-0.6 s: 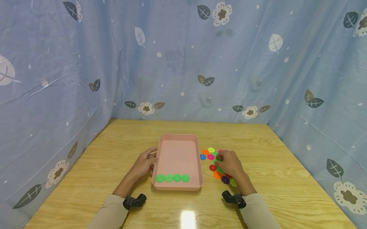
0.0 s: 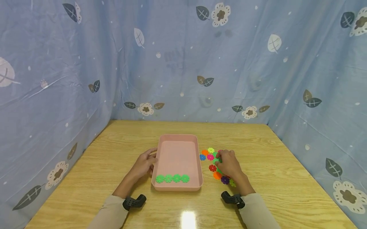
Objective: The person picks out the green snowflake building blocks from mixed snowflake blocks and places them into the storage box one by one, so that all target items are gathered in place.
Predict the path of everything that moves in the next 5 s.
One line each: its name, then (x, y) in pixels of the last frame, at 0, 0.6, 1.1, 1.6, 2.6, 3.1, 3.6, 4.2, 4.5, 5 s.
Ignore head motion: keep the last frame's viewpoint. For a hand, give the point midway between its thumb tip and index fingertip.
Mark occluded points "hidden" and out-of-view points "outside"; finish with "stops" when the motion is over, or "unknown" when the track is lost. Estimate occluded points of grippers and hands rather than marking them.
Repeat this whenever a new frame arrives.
green snowflake block: (216, 161) (215, 159) (206, 155) (199, 162) (193, 175) (193, 179) stops
right hand: (217, 162) (216, 159) (207, 155) (200, 161) (194, 174) (194, 176) (193, 177) (193, 176) (192, 171) (201, 162)

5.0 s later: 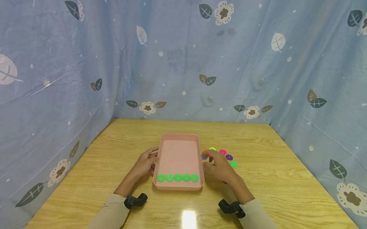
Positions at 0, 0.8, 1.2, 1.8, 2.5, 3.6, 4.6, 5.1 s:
green snowflake block: (223, 169) (223, 169) (223, 169) (222, 169) (218, 162) (202, 153) (180, 162) (172, 168)
right hand: (203, 161) (218, 166) (222, 171) (222, 171) (218, 163) (202, 153) (182, 161) (174, 167)

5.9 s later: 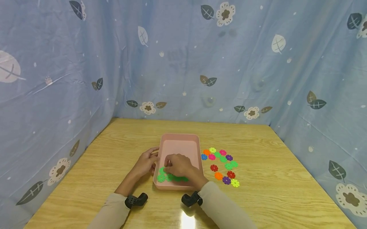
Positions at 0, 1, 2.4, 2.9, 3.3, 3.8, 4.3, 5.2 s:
right hand: (165, 170) (165, 170) (194, 154) (207, 153) (215, 155) (223, 158) (228, 165) (228, 166)

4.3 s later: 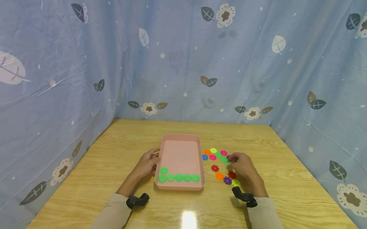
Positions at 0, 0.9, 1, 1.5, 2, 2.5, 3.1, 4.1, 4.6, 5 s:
green snowflake block: (229, 165) (229, 164) (228, 163) (228, 153) (216, 150) (203, 152) (187, 154) (173, 164) (173, 170) (172, 171)
right hand: (229, 165) (229, 166) (229, 165) (228, 153) (218, 150) (203, 151) (188, 154) (174, 163) (173, 168) (173, 170)

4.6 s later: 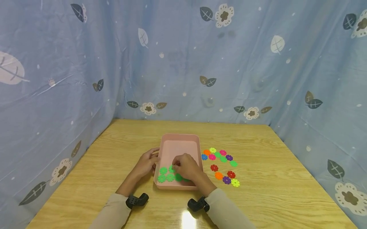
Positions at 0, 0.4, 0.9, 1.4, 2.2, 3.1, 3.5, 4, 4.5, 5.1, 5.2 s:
right hand: (173, 168) (173, 170) (174, 163) (182, 156) (210, 152) (229, 155) (234, 159) (234, 163) stops

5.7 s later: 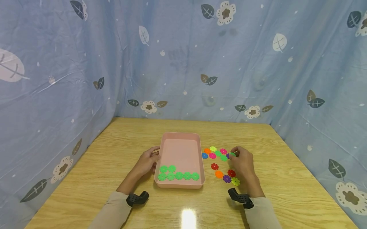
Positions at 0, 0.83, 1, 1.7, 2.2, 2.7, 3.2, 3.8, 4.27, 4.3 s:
green snowflake block: (232, 155) (212, 146) (208, 146) (194, 153) (185, 162) (181, 165) (180, 167) stops
right hand: (233, 155) (214, 145) (210, 146) (195, 153) (186, 161) (183, 165) (182, 167) (184, 162) (182, 165) (182, 165)

